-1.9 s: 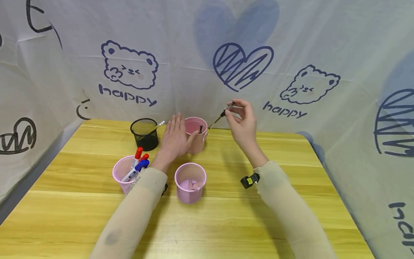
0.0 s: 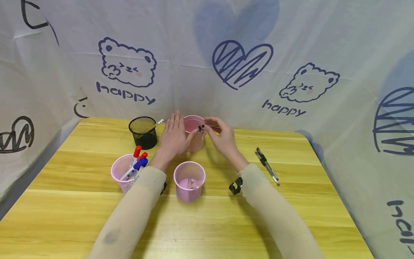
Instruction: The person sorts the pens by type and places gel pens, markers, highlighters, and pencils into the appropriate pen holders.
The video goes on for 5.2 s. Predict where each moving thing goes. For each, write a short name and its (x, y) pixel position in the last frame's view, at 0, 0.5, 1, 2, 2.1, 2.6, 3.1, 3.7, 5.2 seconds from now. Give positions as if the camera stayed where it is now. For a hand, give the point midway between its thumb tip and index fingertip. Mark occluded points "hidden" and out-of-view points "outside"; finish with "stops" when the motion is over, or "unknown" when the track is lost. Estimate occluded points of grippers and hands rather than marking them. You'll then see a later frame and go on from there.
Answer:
black gel pen: (268, 165) (268, 165) (268, 165) (268, 165) (268, 165) (268, 165) (268, 165) (267, 165) (251, 141)
right hand: (205, 123) (218, 121) (237, 126) (257, 142) (257, 144) (258, 146) (256, 148) (256, 149) (251, 125)

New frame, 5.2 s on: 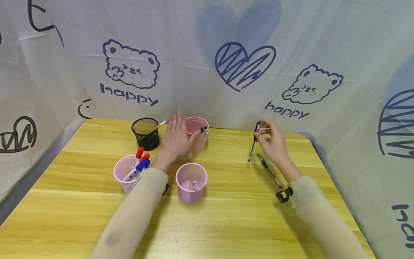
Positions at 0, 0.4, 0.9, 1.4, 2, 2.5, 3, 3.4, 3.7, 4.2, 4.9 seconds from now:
black gel pen: (254, 142) (246, 130) (232, 118) (217, 118) (208, 125) (204, 129) stops
right hand: (254, 127) (249, 117) (239, 108) (226, 110) (213, 119) (208, 125) (214, 123) (225, 127) (239, 133) (255, 143) (256, 154)

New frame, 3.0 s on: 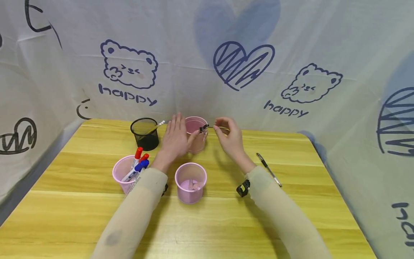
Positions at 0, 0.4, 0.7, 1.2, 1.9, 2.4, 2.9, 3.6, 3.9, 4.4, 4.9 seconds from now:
black gel pen: (269, 170) (269, 170) (269, 170) (269, 170) (269, 170) (267, 170) (268, 168) (255, 152) (246, 145) (232, 129) (221, 117)
right hand: (213, 123) (224, 126) (239, 133) (255, 142) (255, 153) (254, 155) (255, 152) (251, 136) (245, 130) (240, 119) (233, 111)

